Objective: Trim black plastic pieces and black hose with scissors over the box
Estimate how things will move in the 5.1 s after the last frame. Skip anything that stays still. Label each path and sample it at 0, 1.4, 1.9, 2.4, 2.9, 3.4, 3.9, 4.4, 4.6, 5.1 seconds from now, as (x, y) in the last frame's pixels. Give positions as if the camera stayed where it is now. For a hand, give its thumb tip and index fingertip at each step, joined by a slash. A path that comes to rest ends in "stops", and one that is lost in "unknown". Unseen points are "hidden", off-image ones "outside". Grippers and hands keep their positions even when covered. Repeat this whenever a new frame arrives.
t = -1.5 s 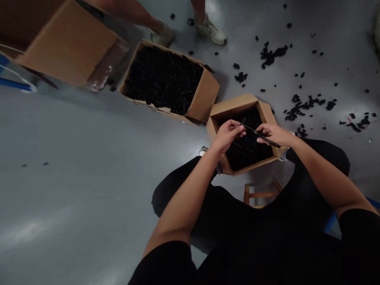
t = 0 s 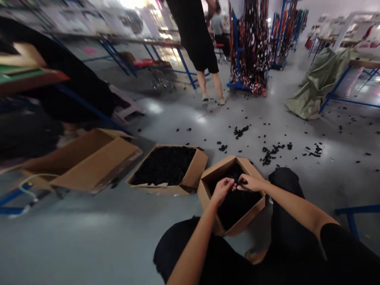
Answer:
black scissors: (240, 183) (247, 196) (249, 198) (250, 210) (255, 207) (249, 205) (245, 182) (242, 182) stops
short black ribbed hose piece: hidden hidden hidden hidden hidden (239, 176) (229, 169) (231, 172) stops
left hand: (236, 179)/(234, 183) (233, 190)/(229, 192) (244, 212)/(240, 215) unknown
right hand: (236, 188)/(239, 183) (241, 203)/(247, 196) (250, 209)/(246, 198) (257, 212)/(249, 209) (260, 203)/(256, 209) (256, 202)/(252, 205) (244, 192)/(243, 183) (239, 191)/(240, 184) (239, 191)/(240, 184) (238, 189)/(241, 183)

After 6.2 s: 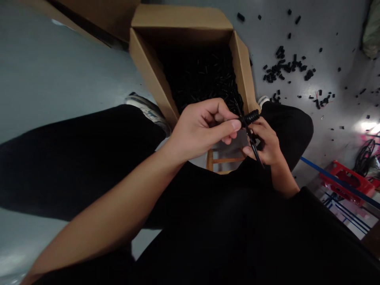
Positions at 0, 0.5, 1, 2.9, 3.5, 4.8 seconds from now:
black scissors: (249, 133) (248, 133) (246, 131) (243, 156) (239, 142) (225, 31)
short black ribbed hose piece: (248, 120) (241, 122) (227, 116) hidden hidden hidden
short black ribbed hose piece: hidden hidden hidden hidden (227, 76) (207, 70)
left hand: (249, 126)/(227, 128) (242, 115)/(224, 132) (235, 103)/(225, 130) (235, 69)/(221, 69) (231, 80)/(218, 73) (213, 80)/(198, 68)
right hand: (240, 150)/(237, 129) (240, 150)/(237, 130) (238, 147)/(233, 127) (252, 158)/(249, 158) (244, 152)/(239, 144) (204, 61)/(206, 42)

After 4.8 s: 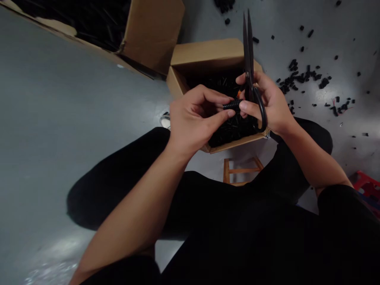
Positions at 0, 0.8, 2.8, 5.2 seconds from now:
black scissors: (250, 75) (243, 113) (248, 108) hidden
short black ribbed hose piece: (233, 105) (223, 83) (220, 91) hidden
left hand: (238, 113)/(226, 103) (229, 90)/(211, 89) (224, 101)/(214, 99) (234, 91)/(231, 78)
right hand: (234, 104)/(233, 81) (230, 128)/(226, 104) (239, 127)/(238, 112) unknown

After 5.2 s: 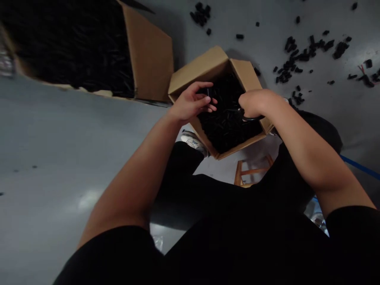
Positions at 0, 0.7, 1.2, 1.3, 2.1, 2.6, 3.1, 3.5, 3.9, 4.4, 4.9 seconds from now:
black scissors: hidden (238, 109) (226, 113) (222, 114) (223, 116) (220, 119) (206, 110) (200, 111) (194, 121) (193, 125) (204, 128)
short black ribbed hose piece: (209, 93) (185, 112) (185, 125) (184, 127) (189, 125) (190, 125) (181, 108) (174, 102) (181, 121) (174, 126) (189, 130)
left hand: (214, 100)/(211, 87) (199, 123)/(185, 101) (197, 139)/(187, 115) (194, 142)/(187, 115) (198, 140)/(191, 114) (199, 140)/(190, 116) unknown

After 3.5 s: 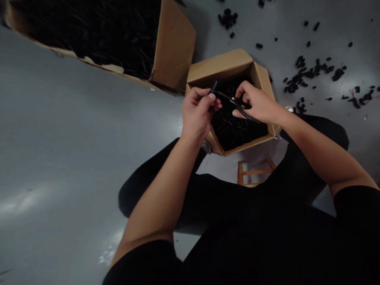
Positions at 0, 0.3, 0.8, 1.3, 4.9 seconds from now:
black scissors: (233, 101) (232, 108) (231, 112) (237, 117) (269, 73)
short black ribbed hose piece: (214, 89) (225, 105) (224, 108) (232, 115) hidden
left hand: (217, 90)/(208, 96) (226, 106)/(210, 109) (226, 107)/(212, 113) (235, 116)/(218, 119) (224, 116)/(225, 117)
right hand: (234, 114)/(234, 99) (230, 119)/(229, 101) (240, 118)/(231, 105) (243, 122)/(234, 108) (275, 84)/(273, 66)

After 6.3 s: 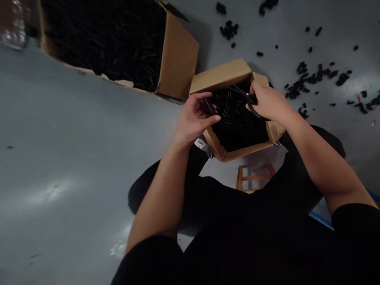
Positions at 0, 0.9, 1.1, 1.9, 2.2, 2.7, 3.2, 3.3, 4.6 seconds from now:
black scissors: (248, 97) (245, 122) (246, 123) (246, 124) (242, 127) (237, 110) (235, 115) (234, 115) (239, 120)
short black ribbed hose piece: (210, 107) (218, 124) (217, 125) (218, 126) (224, 125) (215, 98) (228, 109) (226, 109) (232, 117)
left hand: (224, 118)/(211, 95) (223, 136)/(214, 117) (214, 120)/(204, 114) (224, 135)/(213, 120) (229, 135)/(222, 116) (216, 104)/(206, 104) (228, 108)/(217, 114) (227, 108)/(216, 116) (233, 115)/(219, 120)
right hand: (248, 107)/(249, 96) (241, 138)/(243, 122) (243, 139)/(244, 123) (243, 138)/(243, 123) (240, 141)/(240, 125) (233, 125)/(238, 111) (231, 131)/(237, 111) (231, 130)/(235, 110) (236, 132)/(239, 116)

